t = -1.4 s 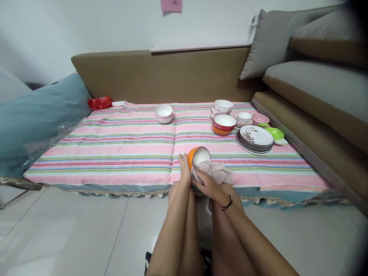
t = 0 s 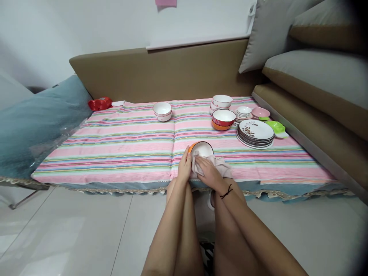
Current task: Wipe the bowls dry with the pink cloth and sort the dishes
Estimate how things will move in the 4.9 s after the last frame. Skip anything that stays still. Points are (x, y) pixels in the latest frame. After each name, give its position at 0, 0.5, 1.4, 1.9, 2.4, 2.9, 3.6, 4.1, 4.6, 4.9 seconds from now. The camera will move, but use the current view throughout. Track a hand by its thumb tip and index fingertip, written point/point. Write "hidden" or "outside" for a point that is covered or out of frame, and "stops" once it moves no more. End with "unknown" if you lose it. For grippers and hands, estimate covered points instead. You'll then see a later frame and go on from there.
right hand: (198, 173)/(193, 160) (198, 173)/(192, 160) (201, 170)/(193, 161) (203, 166)/(200, 168) (200, 170)/(196, 160) (193, 174)/(191, 166) (203, 168)/(196, 166) (203, 173)/(198, 164) (202, 172)/(194, 169) (203, 176)/(193, 166)

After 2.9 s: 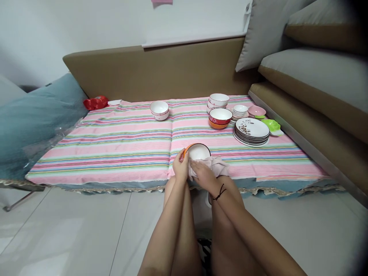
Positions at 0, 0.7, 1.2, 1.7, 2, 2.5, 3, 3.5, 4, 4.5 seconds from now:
left hand: (188, 153)/(186, 149) (195, 153)/(192, 146) (189, 152)/(189, 146) (196, 154)/(193, 149) (189, 151)/(183, 149) (195, 155)/(191, 150) (190, 152)/(189, 151) (195, 155)/(189, 149) (191, 152)/(191, 148) (190, 151)/(190, 147)
right hand: (191, 173)/(189, 165) (200, 167)/(194, 165) (200, 171)/(196, 162) (200, 170)/(192, 167) (201, 174)/(190, 165) (202, 167)/(196, 165) (201, 169)/(196, 163) (201, 166)/(197, 167) (203, 168)/(198, 159) (201, 171)/(198, 168)

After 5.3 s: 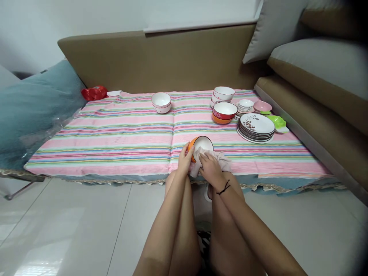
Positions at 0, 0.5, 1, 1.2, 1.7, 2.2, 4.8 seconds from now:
orange bowl with white inside: (201, 146) (202, 146) (201, 146) (201, 146) (201, 148) (199, 148) (187, 146)
pale pink cloth: (217, 162) (219, 163) (218, 162) (217, 162) (218, 163) (218, 163) (235, 143)
left hand: (193, 147)/(192, 142) (201, 154)/(189, 143) (199, 152)/(189, 142) (196, 149)/(190, 143) (195, 149)/(188, 142) (192, 147)/(190, 145) (182, 147)/(178, 149)
right hand: (201, 166)/(198, 156) (202, 164)/(200, 154) (202, 164)/(199, 165) (200, 165)/(196, 166) (201, 165)/(197, 159) (201, 167)/(195, 160) (208, 140)/(208, 125)

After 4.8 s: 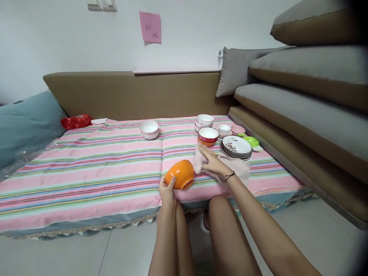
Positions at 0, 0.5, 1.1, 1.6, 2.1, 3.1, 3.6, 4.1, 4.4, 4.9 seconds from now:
orange bowl with white inside: (180, 175) (190, 174) (210, 129) (208, 131) stops
pale pink cloth: (224, 167) (213, 176) stops
left hand: (175, 176)/(171, 178) (200, 186)/(195, 191) (184, 186)/(181, 179) (181, 188)/(185, 182) (181, 188)/(185, 183) (182, 188)/(184, 181) (189, 194)/(189, 186) (170, 165)/(172, 164) (150, 140)/(143, 137) (148, 133)/(148, 135)
right hand: (199, 166)/(198, 150) (195, 176)/(195, 178) (217, 134)/(215, 133) (214, 129)/(215, 133) (214, 132)/(216, 135) unknown

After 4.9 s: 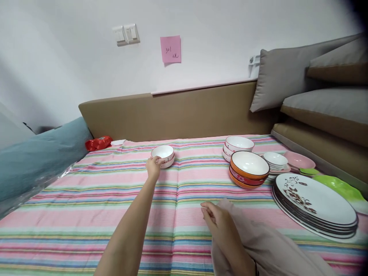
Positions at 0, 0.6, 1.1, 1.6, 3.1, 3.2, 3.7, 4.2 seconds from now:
pale pink cloth: (265, 245) (265, 245) (278, 263) outside outside outside outside (280, 272)
white bowl with red floral pattern: (163, 153) (166, 200) (188, 250) (218, 270) (218, 265) (219, 272) (210, 261) (223, 263)
left hand: (163, 158)/(163, 161) (165, 211)/(163, 210) (191, 255)/(189, 251) outside (204, 254)/(192, 226) (206, 257)/(195, 228) (247, 243)/(242, 235) (207, 207)/(206, 212)
right hand: (203, 208)/(199, 209) (228, 221)/(223, 220) (228, 252)/(230, 252) (257, 274)/(244, 267) outside/(240, 248) (244, 274)/(238, 245) (236, 268)/(231, 239) (237, 271)/(242, 241)

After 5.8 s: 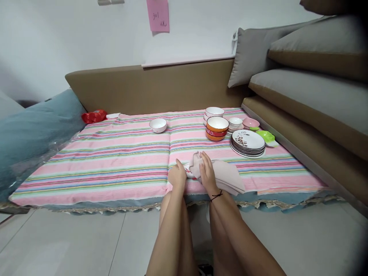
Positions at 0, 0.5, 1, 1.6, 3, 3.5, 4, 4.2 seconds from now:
left hand: (177, 159)/(184, 168) (200, 177)/(198, 175) (191, 168)/(191, 167) (182, 160)/(179, 171) (181, 161)/(182, 164) (191, 163)/(196, 166) (188, 168)/(187, 173) (183, 163)/(182, 171)
right hand: (201, 164)/(199, 154) (207, 159)/(201, 159) (195, 166)/(194, 156) (197, 162)/(192, 154) (190, 167)/(185, 158) (198, 160)/(193, 156) (196, 159)/(192, 154) (189, 169)/(183, 161)

